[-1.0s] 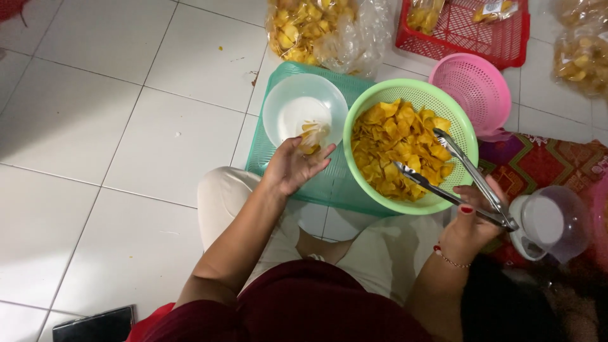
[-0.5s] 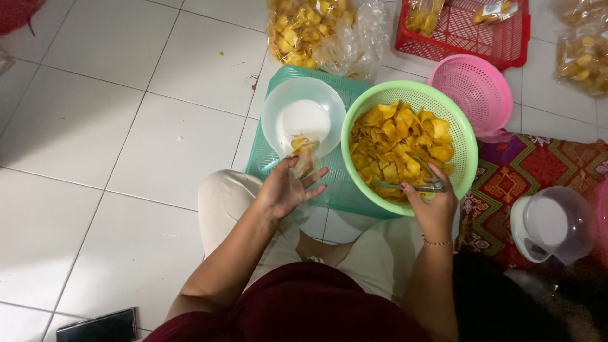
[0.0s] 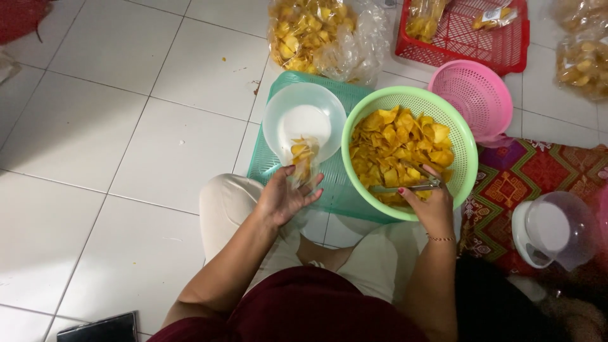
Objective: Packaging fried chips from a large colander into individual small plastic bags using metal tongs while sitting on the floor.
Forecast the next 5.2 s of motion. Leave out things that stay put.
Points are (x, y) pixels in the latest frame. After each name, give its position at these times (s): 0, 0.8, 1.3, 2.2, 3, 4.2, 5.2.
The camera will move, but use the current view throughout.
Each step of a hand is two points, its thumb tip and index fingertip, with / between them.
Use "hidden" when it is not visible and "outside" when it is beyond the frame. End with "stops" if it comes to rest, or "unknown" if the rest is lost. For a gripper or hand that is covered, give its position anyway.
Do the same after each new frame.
metal tongs: (412, 181) (412, 179) (410, 181) (425, 171) (428, 179) (440, 172) (391, 131)
left hand: (293, 167)/(301, 163) (286, 177)/(301, 179) (303, 199)/(276, 162) (297, 194)/(272, 160) (297, 192)/(280, 161) (290, 192)/(276, 160) (280, 193)/(278, 168)
right hand: (399, 186)/(424, 163) (396, 189)/(420, 164) (393, 186)/(415, 176) (407, 174)/(431, 167) (420, 179)/(449, 170) (423, 171)/(443, 161) (387, 132)/(383, 122)

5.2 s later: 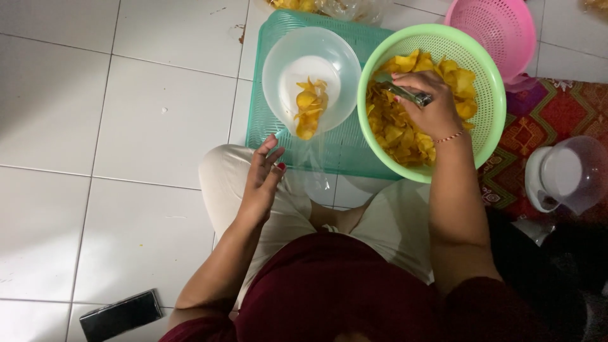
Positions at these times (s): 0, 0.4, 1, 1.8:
metal tongs: (403, 91) (426, 101) (412, 180) (360, 211)
yellow fried chip: hidden hidden (323, 172) (301, 181)
left hand: (280, 170)/(276, 141) (282, 170)/(277, 141) (295, 171)/(273, 138) (290, 170)/(279, 152)
right hand: (398, 92)/(394, 81) (415, 101)/(418, 90) (400, 194)/(409, 173) (345, 216)/(351, 203)

